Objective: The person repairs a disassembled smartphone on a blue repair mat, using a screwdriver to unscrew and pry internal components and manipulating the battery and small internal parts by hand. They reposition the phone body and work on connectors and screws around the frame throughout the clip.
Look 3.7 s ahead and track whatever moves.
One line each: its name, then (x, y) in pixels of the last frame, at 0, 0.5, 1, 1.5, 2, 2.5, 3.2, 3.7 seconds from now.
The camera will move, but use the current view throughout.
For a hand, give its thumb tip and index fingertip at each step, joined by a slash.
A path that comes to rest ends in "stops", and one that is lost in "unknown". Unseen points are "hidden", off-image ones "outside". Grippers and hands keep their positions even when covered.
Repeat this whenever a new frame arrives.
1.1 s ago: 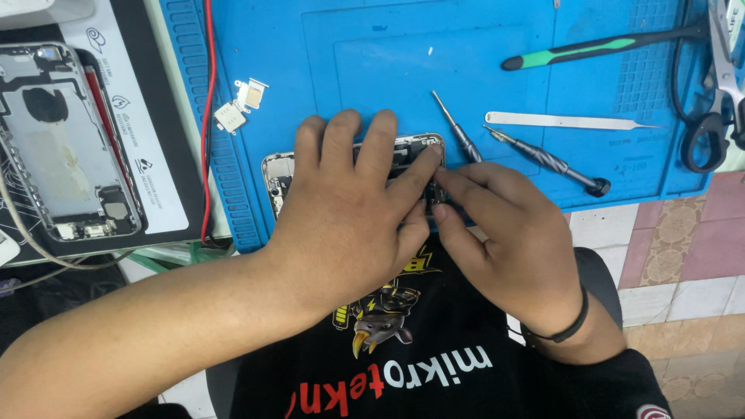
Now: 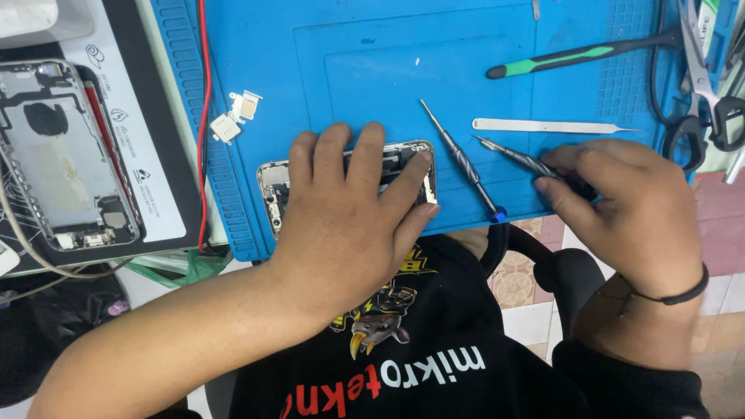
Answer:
gray spiral-handled screwdriver with black cap: (536, 165) (427, 24) outside (415, 39) (470, 149) (474, 174) (483, 191) (484, 210)
left hand: (431, 211)/(426, 152) (447, 218)/(419, 157) (447, 226)/(422, 158) (383, 182)/(375, 133) (344, 198)/(173, 33) (363, 220)/(192, 78) (365, 240)/(268, 145) (372, 253)/(278, 133)
right hand: (540, 183)/(553, 164) (461, 37)/(461, 7) outside unknown

